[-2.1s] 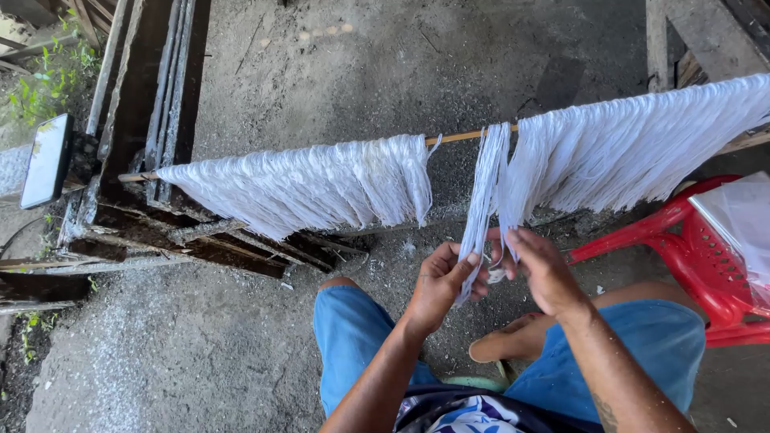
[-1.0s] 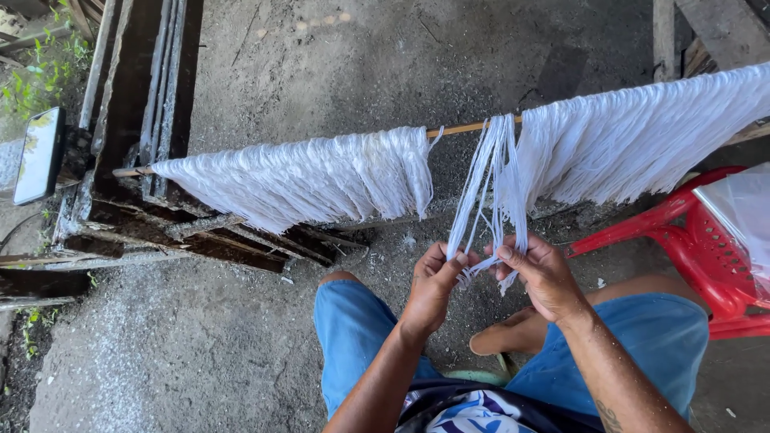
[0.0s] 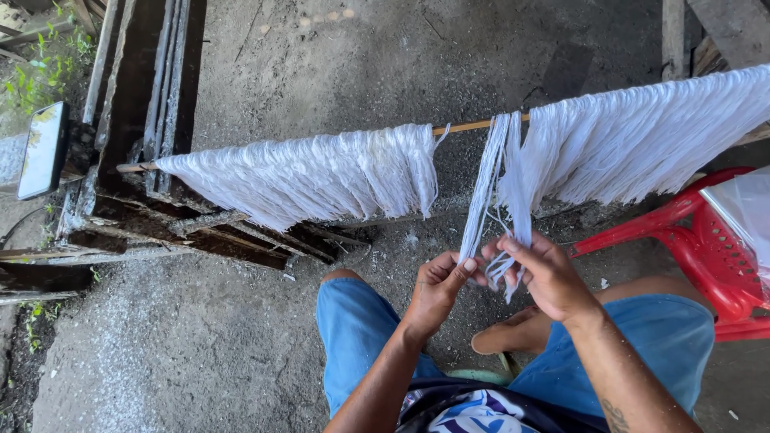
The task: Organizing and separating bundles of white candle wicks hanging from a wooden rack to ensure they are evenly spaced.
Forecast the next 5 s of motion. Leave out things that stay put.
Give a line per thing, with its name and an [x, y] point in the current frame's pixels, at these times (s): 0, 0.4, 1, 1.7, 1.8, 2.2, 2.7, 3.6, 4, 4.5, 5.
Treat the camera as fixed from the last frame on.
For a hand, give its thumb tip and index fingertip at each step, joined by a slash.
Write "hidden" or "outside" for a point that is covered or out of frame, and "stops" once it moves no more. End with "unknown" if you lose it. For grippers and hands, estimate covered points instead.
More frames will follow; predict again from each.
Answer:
small bundle of white candle wicks: [498, 192] [503, 192] [502, 194] [503, 192] [507, 194] [505, 197] [551, 185] hidden hidden hidden hidden
small bundle of white candle wicks: hidden hidden hidden hidden hidden hidden hidden [441, 149] [470, 152] [488, 178] [497, 185]
left hand: [477, 259]/[486, 259] [485, 270]/[485, 276] [461, 252]/[463, 248] [479, 264]/[475, 264] [476, 264]/[473, 264] [497, 285]/[499, 300] [459, 247]/[463, 243] [413, 145]/[418, 126] [435, 147]/[414, 120] [428, 157]/[413, 126] [455, 214]/[454, 195]
right hand: [505, 242]/[494, 245] [497, 238]/[494, 248] [513, 247]/[508, 248] [482, 252]/[484, 262] [491, 252]/[493, 262] [485, 262]/[477, 274] [556, 238]/[541, 241] [444, 150]/[447, 141] [455, 154]/[456, 150] [475, 210]/[471, 218] [492, 263]/[487, 285]

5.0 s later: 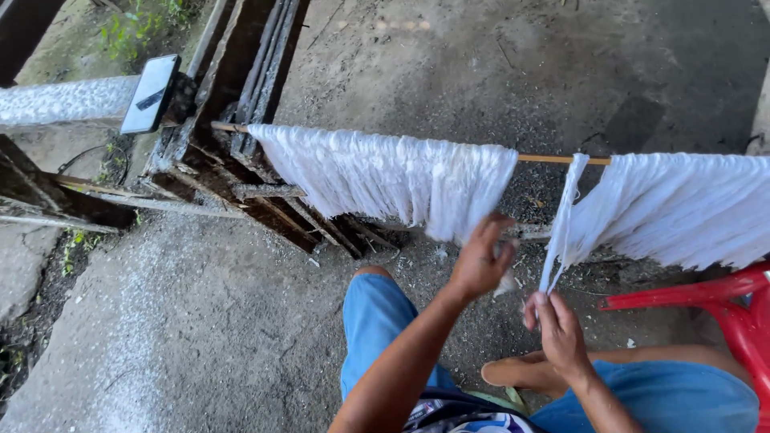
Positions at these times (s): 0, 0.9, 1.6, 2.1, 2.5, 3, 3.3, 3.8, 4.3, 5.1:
small bundle of white candle wicks: [562, 221] [554, 224] [555, 229] [560, 220] [556, 226] [557, 222] [558, 224] [541, 229] [555, 220] [558, 222]
left hand: [516, 239]/[516, 220] [535, 266]/[530, 268] [554, 268]/[548, 266] [525, 256]/[519, 260] [557, 270]/[553, 266] [568, 270]/[561, 271] [568, 268]/[561, 272] [536, 270]/[537, 279] [541, 257]/[541, 262] [536, 257]/[528, 256]
right hand: [540, 296]/[529, 317] [552, 264]/[549, 264] [548, 274]/[549, 273] [585, 285]/[581, 289] [555, 288]/[556, 291] [563, 257]/[560, 255] [564, 257]/[558, 262] [580, 244]/[586, 247] [540, 247]/[540, 251] [556, 258]/[550, 253]

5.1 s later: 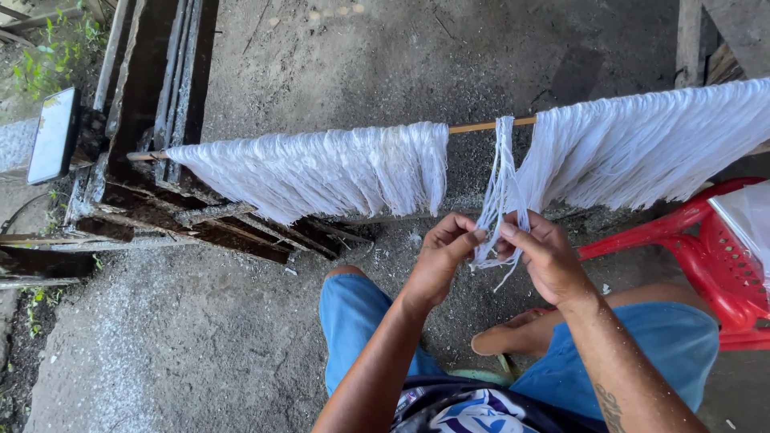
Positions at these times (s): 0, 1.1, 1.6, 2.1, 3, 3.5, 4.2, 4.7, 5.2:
small bundle of white candle wicks: [500, 192] [498, 196] [495, 198] [496, 202] [499, 194] [501, 194] [503, 195] [502, 199] [517, 199]
left hand: [484, 232]/[478, 232] [499, 254]/[492, 249] [471, 255]/[470, 253] [491, 244]/[489, 246] [479, 253]/[482, 259] [481, 249]/[482, 249] [468, 250]/[466, 249] [481, 257]/[478, 257] [491, 275]/[491, 279]
right hand: [505, 229]/[500, 224] [499, 238]/[493, 241] [529, 235]/[529, 238] [496, 251]/[494, 261] [521, 224]/[519, 223] [498, 231]/[496, 235] [496, 240]/[492, 238] [487, 242]/[488, 242] [520, 237]/[503, 236]

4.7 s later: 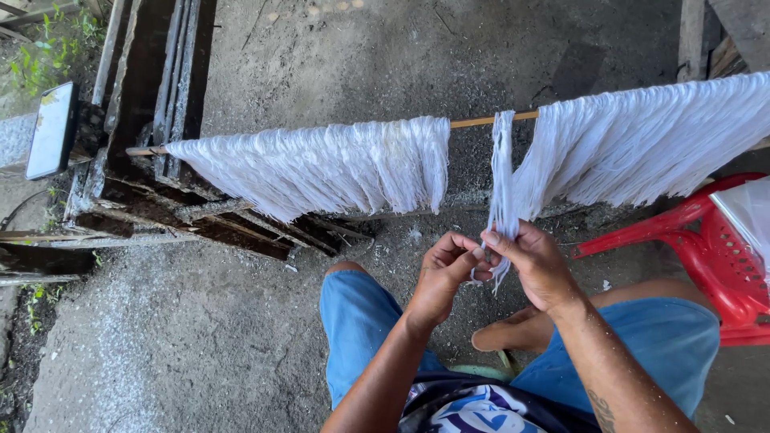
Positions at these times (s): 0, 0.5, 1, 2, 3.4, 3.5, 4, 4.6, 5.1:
small bundle of white candle wicks: [503, 192] [518, 193] [599, 171] hidden hidden hidden hidden hidden hidden
small bundle of white candle wicks: hidden hidden hidden [482, 155] [491, 172] [493, 183] [519, 196] [494, 192] [488, 201]
left hand: [482, 251]/[479, 251] [492, 269]/[493, 273] [432, 200]/[430, 208] [447, 152]/[433, 127] [490, 198]/[485, 162] [478, 204]/[478, 181] [438, 186]/[443, 173] [491, 224]/[489, 226] [477, 221]/[480, 223]
right hand: [488, 236]/[489, 236] [522, 231]/[504, 230] [634, 229]/[625, 225] [478, 141]/[475, 129] [476, 210]/[462, 213] [483, 216]/[469, 209] [530, 231]/[513, 231] [508, 218]/[508, 216] [507, 232]/[504, 233]

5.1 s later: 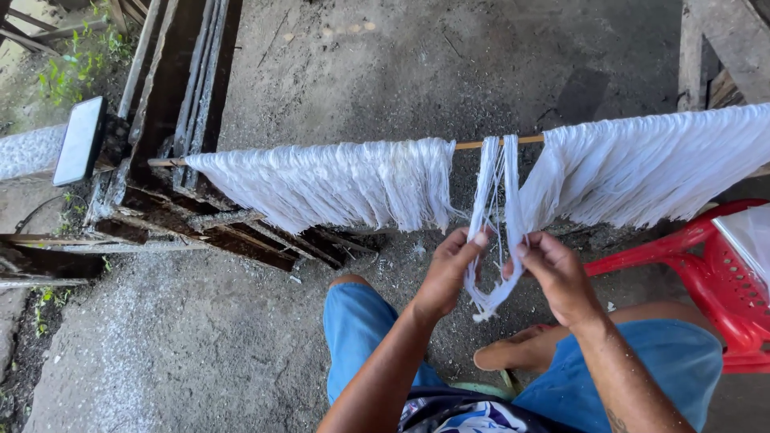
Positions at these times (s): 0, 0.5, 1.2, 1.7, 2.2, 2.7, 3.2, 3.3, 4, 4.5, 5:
small bundle of white candle wicks: [496, 216] [489, 204] [485, 205] [489, 208] [491, 210] [490, 211] [497, 208] [495, 211] [496, 204] [494, 207] [508, 206]
left hand: [484, 236]/[487, 239] [466, 234]/[471, 241] [461, 239]/[469, 242] [480, 264]/[477, 266] [464, 259]/[464, 259] [489, 270]/[483, 273] [480, 277]/[474, 285] [493, 284]/[483, 289] [452, 255]/[454, 256] [481, 263]/[478, 266] [435, 251]/[437, 256]
right hand: [514, 248]/[511, 249] [552, 238]/[555, 242] [535, 247]/[518, 252] [528, 246]/[512, 251] [532, 253]/[523, 252] [484, 263]/[478, 252] [515, 254]/[510, 250] [491, 255]/[485, 252] [525, 241]/[512, 231] [479, 257]/[476, 251] [534, 246]/[530, 241]

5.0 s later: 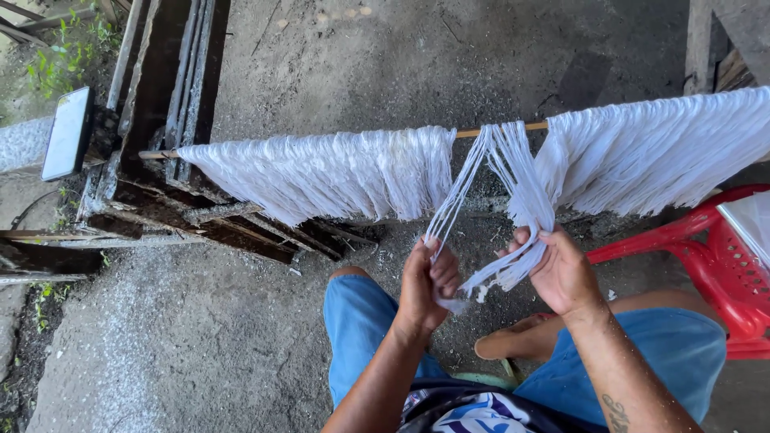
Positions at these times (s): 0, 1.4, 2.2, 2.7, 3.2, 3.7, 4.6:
small bundle of white candle wicks: [510, 195] [504, 199] [500, 202] [498, 203] [503, 203] [490, 202] [494, 203]
left hand: [436, 242]/[438, 247] [500, 274]/[496, 269] [499, 290]/[490, 269] [500, 297]/[494, 289] [490, 308]/[488, 299] [498, 306]/[494, 292] [495, 290]/[493, 288]
right hand: [537, 235]/[533, 231] [493, 259]/[492, 254] [497, 273]/[495, 271] [485, 280]/[485, 281] [505, 272]/[508, 275] [471, 256]/[475, 262] [483, 250]/[484, 255]

